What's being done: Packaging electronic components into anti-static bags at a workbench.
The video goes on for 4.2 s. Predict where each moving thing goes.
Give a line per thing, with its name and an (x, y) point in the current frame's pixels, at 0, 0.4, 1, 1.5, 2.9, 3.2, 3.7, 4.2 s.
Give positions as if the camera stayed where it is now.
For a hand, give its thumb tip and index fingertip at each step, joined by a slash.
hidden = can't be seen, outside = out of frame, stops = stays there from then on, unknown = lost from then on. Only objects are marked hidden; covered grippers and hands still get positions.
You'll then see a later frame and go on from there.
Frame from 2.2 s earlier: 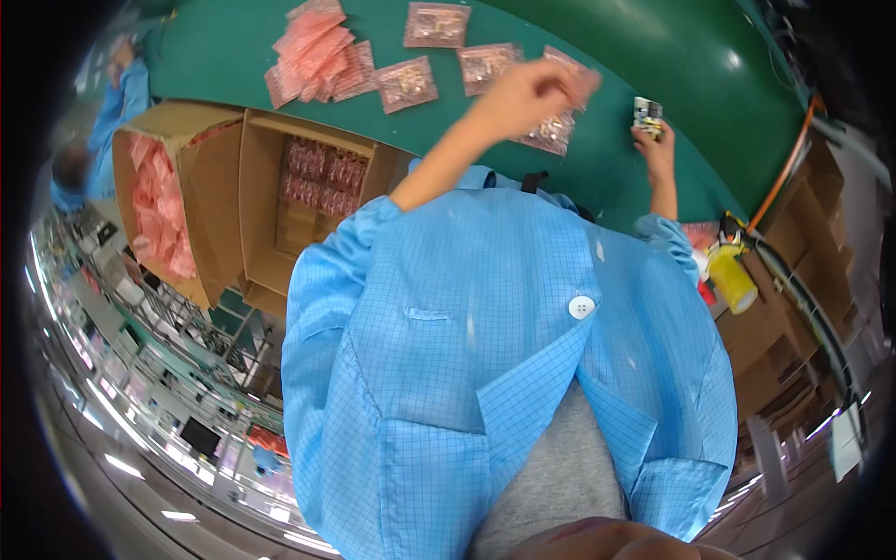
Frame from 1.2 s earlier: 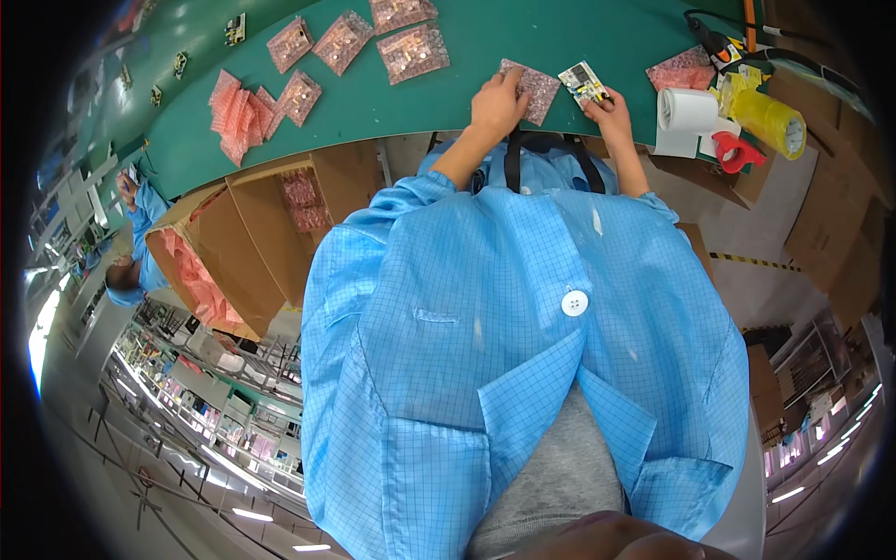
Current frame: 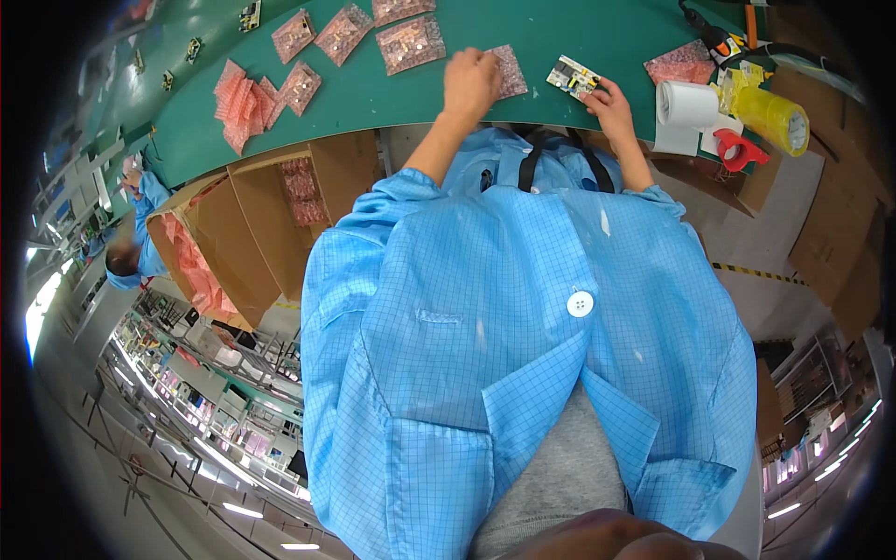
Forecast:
small circuit board: (574, 78) (550, 61) (528, 75) (526, 75) (446, 57) (413, 53) (371, 46) (361, 62)
pink anti-static bubble bag: (500, 73) (485, 71) (487, 71) (498, 69) (417, 64) (382, 54) (357, 48) (346, 72)
left hand: (495, 69)/(494, 60) (506, 77)/(503, 74) (503, 82)/(498, 78) (508, 84)/(506, 79) (435, 70)/(429, 62) (399, 65)/(393, 58) (318, 41)/(331, 28) (363, 68)/(383, 52)
right hand: (581, 95)/(594, 79) (559, 78)/(571, 57) (544, 87)/(547, 63) (536, 86)/(547, 61) (461, 71)/(469, 38) (425, 59)/(431, 30) (388, 51)/(399, 21) (365, 61)/(368, 29)

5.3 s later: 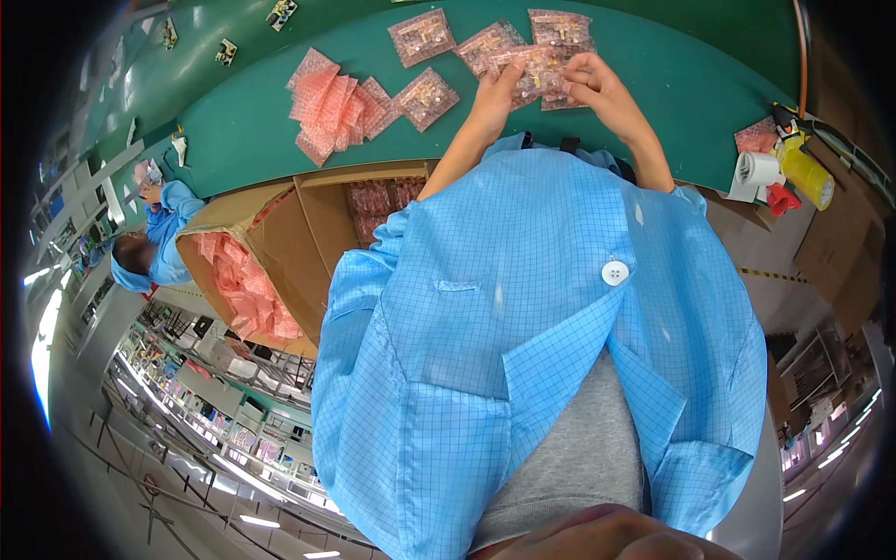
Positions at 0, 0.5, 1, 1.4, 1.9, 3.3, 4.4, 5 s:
pink anti-static bubble bag: (528, 76) (517, 72) (518, 69) (519, 69) (518, 71) (558, 39) (561, 34) (560, 32)
left hand: (519, 62)/(530, 58) (518, 64)/(510, 53) (520, 64)/(509, 50) (520, 66)/(510, 52) (520, 67)/(512, 55) (554, 27)/(547, 24) (558, 24)/(551, 23) (536, 9)/(545, 13)
right hand: (564, 81)/(567, 68) (555, 74)/(558, 68) (556, 71)/(558, 70) (550, 73)/(551, 74) (546, 66)/(551, 67) (581, 48)/(583, 49) (589, 51)/(587, 47) (587, 40)/(580, 37)

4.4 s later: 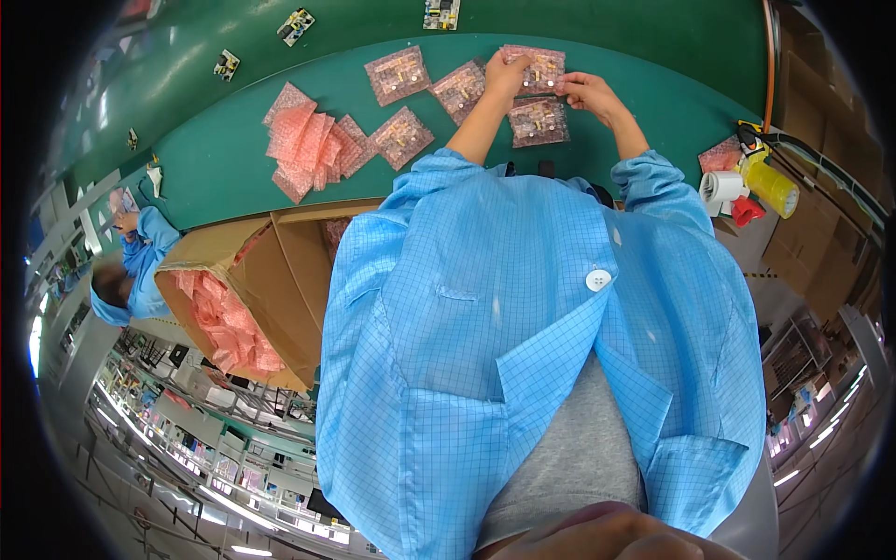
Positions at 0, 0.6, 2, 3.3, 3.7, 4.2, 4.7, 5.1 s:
pink anti-static bubble bag: (533, 70) (535, 69) (535, 77) (536, 73) (541, 70) (555, 81) (545, 106) (528, 116)
pink bagged circuit board: hidden (548, 71) (537, 89) hidden hidden hidden hidden hidden
pink bagged circuit board: (538, 122) (538, 122) (538, 122) (538, 122) (537, 122) (541, 121) (571, 135) (571, 123)
left hand: (531, 60)/(524, 58) (511, 46)/(520, 49) (523, 50)/(531, 55) (542, 71)/(500, 54) (551, 85)/(500, 52) (549, 103)/(537, 61) (551, 128)/(520, 96) (540, 121)/(500, 109)
right hand: (560, 86)/(558, 82) (560, 79)/(553, 74) (557, 72)/(557, 69) (569, 75)/(573, 79) (551, 117)/(571, 116) (539, 124)/(536, 141) (579, 134)/(581, 141) (580, 123)/(587, 125)

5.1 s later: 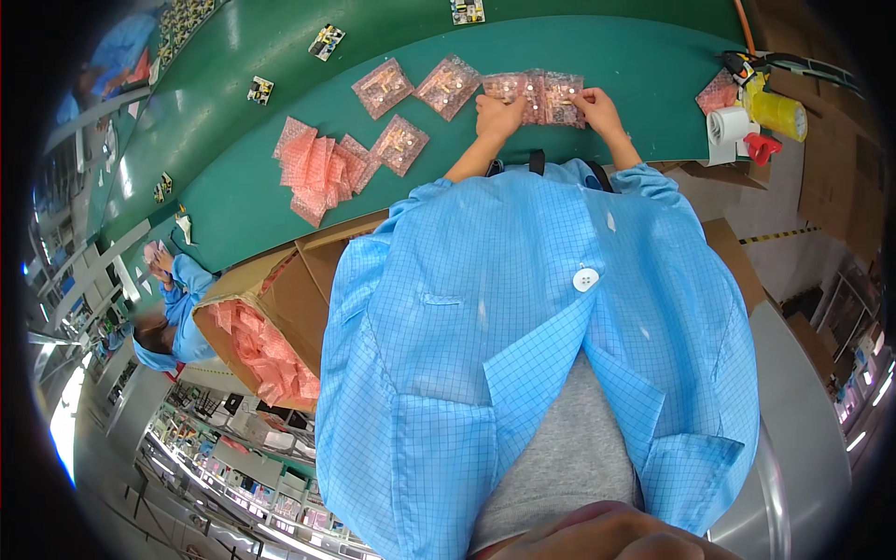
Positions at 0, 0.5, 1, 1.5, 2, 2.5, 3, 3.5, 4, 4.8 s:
pink anti-static bubble bag: (511, 97) (523, 93) (524, 99) (524, 99) (524, 99) (524, 99) (538, 100) (531, 102) stops
pink bagged circuit board: (448, 87) (448, 87) (455, 80) (487, 76) (579, 96) (572, 97) (583, 88) (571, 94) stops
pink bagged circuit board: (399, 144) (399, 144) (399, 144) (399, 144) (408, 135) (482, 102) (505, 107) (499, 113) stops
pink bagged circuit board: (382, 88) (382, 88) (382, 88) (382, 88) (382, 88) (382, 88) (382, 88) (395, 83) (464, 118) (463, 123)
small circuit board: hidden hidden hidden hidden hidden hidden hidden outside outside (520, 51)
left hand: (527, 101)/(488, 100) (542, 101)/(498, 96) (470, 95)/(440, 69) (509, 98)/(466, 71) (424, 146)/(391, 115) (497, 103)/(458, 87) (512, 105)/(483, 97) (393, 98)/(372, 72) (485, 135)/(449, 128) (303, 143)/(283, 130)
right hand: (569, 95)/(578, 97) (567, 102)/(576, 98) (587, 99)/(598, 93) (513, 112)/(525, 79) (575, 97)/(584, 82) (569, 98)/(583, 90) (573, 82)/(598, 71) (512, 7)/outside (514, 12)/outside (524, 69)/(529, 44)

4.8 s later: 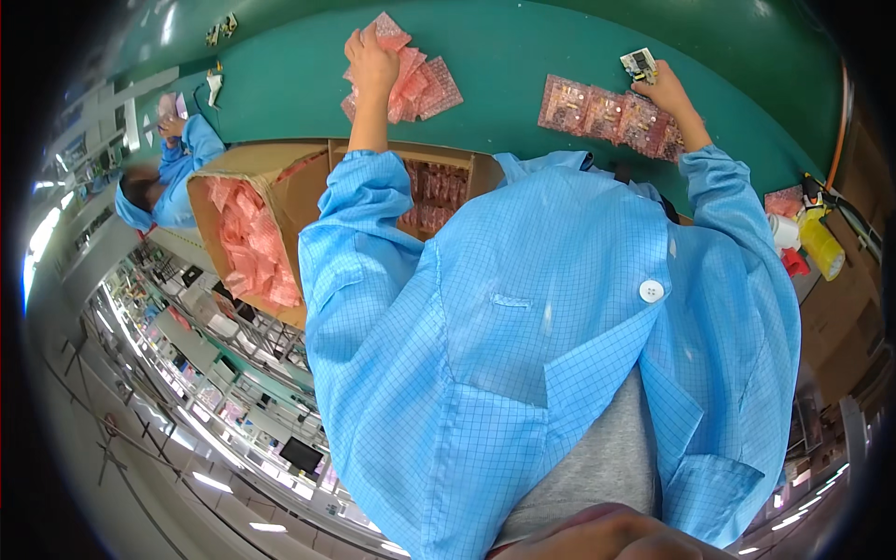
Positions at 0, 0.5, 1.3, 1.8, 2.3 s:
pink anti-static bubble bag: (385, 35) (406, 31) (534, 40) (516, 35) (553, 46)
left hand: (387, 47)/(373, 25) (395, 29)/(389, 28) (553, 65)/(549, 37) (530, 59)/(534, 39) (531, 26)/(528, 11)
right hand: (635, 84)/(650, 66) (649, 93)/(666, 81) (659, 76)/(671, 76) (648, 78)/(665, 75) (646, 73)/(662, 66)

